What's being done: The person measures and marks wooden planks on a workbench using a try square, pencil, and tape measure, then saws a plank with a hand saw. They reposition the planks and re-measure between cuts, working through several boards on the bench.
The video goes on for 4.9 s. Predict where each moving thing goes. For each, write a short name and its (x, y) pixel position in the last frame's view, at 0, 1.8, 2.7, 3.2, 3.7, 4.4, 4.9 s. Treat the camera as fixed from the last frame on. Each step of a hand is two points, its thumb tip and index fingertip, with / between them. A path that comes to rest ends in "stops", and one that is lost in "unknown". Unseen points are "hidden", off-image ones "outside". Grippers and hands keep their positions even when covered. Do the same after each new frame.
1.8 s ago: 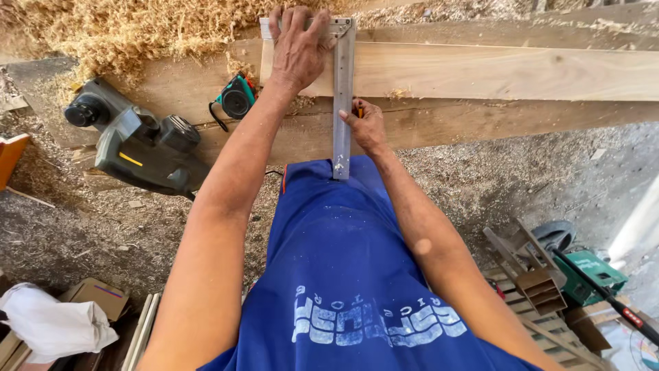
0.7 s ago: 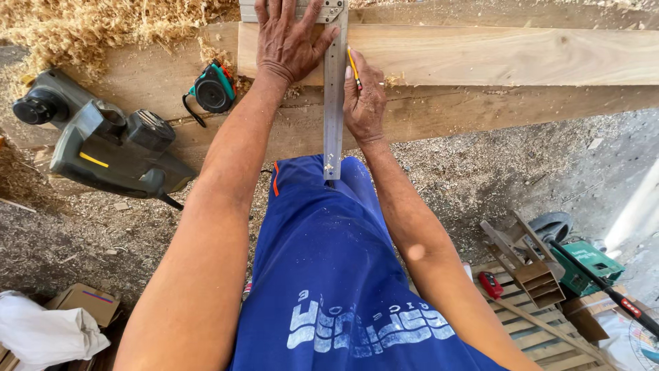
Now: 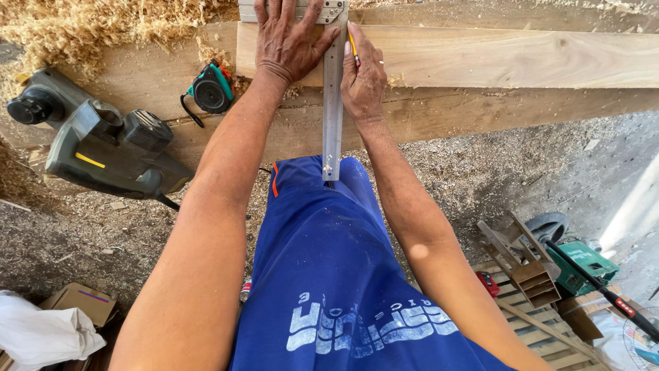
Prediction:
metal try square: (333, 72) (314, 73) hidden hidden (316, 75) (248, 80) (200, 88)
yellow pencil: (353, 47) (340, 69) (333, 74) (334, 47) (330, 111) (278, 74) (236, 62)
left hand: (333, 27)/outside (317, 25)/outside unknown
right hand: (347, 45)/(352, 19) (335, 70)/(339, 46) (328, 74)/(331, 49) (329, 45)/(332, 17) (329, 111)/(328, 98) (275, 77)/(278, 69) (234, 68)/(236, 57)

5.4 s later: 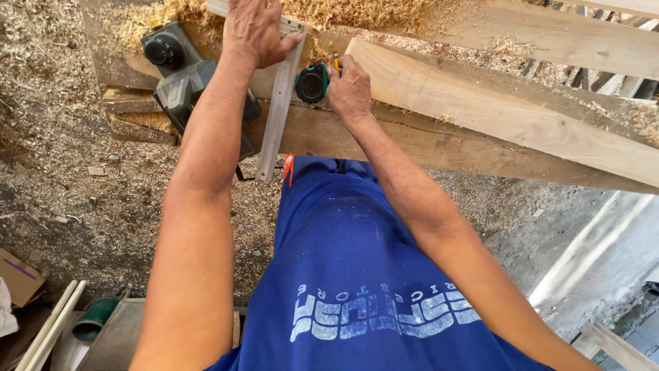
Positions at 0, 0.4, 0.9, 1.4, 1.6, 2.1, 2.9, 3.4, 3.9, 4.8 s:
metal try square: (288, 81) (277, 80) (275, 77) (275, 77) (275, 77) (275, 77) hidden hidden hidden hidden
yellow pencil: (337, 64) (331, 60) (412, 107) hidden hidden hidden (615, 204) outside hidden hidden
hand saw: hidden hidden hidden hidden hidden hidden hidden outside outside (648, 139)
right hand: (328, 67)/(338, 64) (330, 68)/(337, 59) (403, 102)/(409, 97) (424, 128)/(436, 109) (459, 155)/(461, 140) (517, 206)/(518, 198) (618, 198)/(616, 197) outside outside outside

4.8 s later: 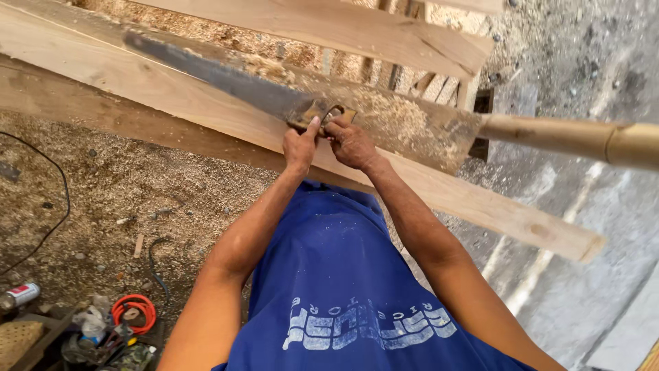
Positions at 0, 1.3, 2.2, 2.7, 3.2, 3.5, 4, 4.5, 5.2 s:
yellow pencil: hidden hidden (255, 76) (288, 217) (332, 218) (349, 217) (398, 203) (406, 181) hidden
hand saw: (252, 89) (295, 94) stops
long pale wooden plank: (463, 4) outside (92, 77) (249, 254) (316, 278) (304, 265) (325, 237) (329, 205) (204, 136)
left hand: (319, 116)/(315, 128) outside/(292, 6) (292, 102)/(321, 89) (235, 186)/(276, 142) (251, 200)/(254, 163) (280, 203)/(272, 195) (341, 194)/(338, 182) (359, 187)/(351, 193) (303, 147)/(288, 146)
right hand: (331, 139)/(325, 133) outside (275, 85)/(273, 85) (308, 233)/(309, 204) (331, 238)/(344, 215) (338, 235)/(347, 213) (377, 222)/(391, 197) (389, 193)/(404, 186) (310, 130)/(310, 107)

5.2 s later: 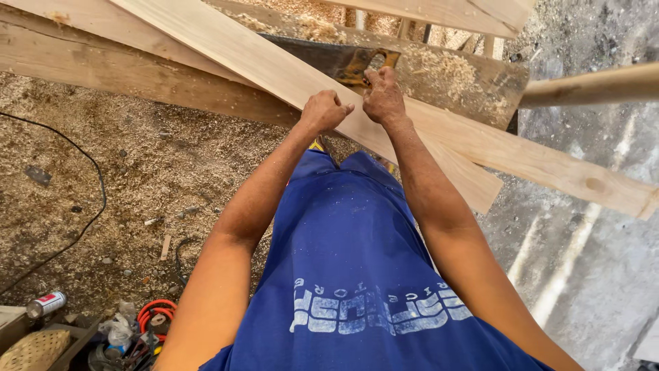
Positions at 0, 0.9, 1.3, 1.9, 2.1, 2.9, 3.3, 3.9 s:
long pale wooden plank: (283, 74) (286, 74) (287, 71) outside stops
left hand: (358, 105)/(341, 108) (350, 101)/(335, 100) (314, 80)/(295, 75) (188, 64)/(174, 67) (114, 85)/(104, 92) outside outside outside
right hand: (363, 89)/(363, 67) (364, 88)/(379, 67) (335, 134)/(354, 93) (211, 66)/(214, 62) (137, 67)/(144, 65) outside outside outside

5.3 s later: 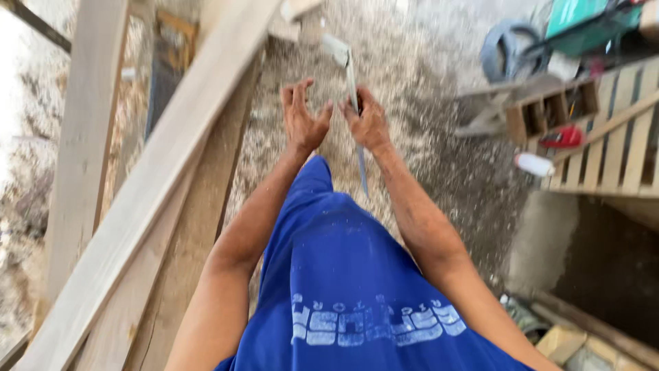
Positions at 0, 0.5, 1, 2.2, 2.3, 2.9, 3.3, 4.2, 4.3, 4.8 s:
metal try square: (351, 80) outside outside outside outside outside outside outside outside outside
long pale wooden plank: (144, 273) (144, 273) (144, 273) (144, 273) (144, 273) (144, 273) (229, 23) (251, 18) (256, 19) (250, 18)
long pale wooden plank: (160, 175) (160, 175) (207, 142) outside outside outside stops
left hand: (329, 109)/(312, 84) (304, 10)/outside outside outside outside outside outside outside/(266, 24) outside/(260, 21) outside/(238, 1)
right hand: (342, 105)/(350, 104) outside outside outside outside outside outside outside outside outside

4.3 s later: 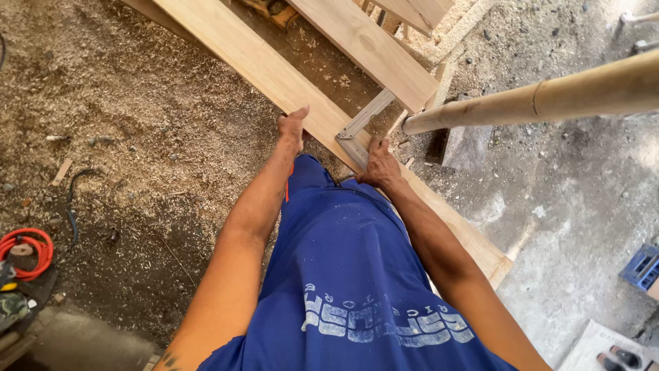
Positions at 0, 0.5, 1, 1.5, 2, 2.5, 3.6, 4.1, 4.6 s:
metal try square: (353, 147) (360, 147) (330, 120) (297, 68) outside outside outside outside outside
long pale wooden plank: (299, 95) (294, 87) (236, 23) outside outside outside outside hidden hidden
left hand: (312, 97)/(300, 99) (307, 81)/(314, 81) (272, 41)/(279, 45) outside outside outside outside unknown
right hand: (357, 182)/(379, 134) (358, 178)/(386, 134) (329, 147)/(356, 104) (295, 97)/(324, 49) (258, 29)/outside outside outside outside outside

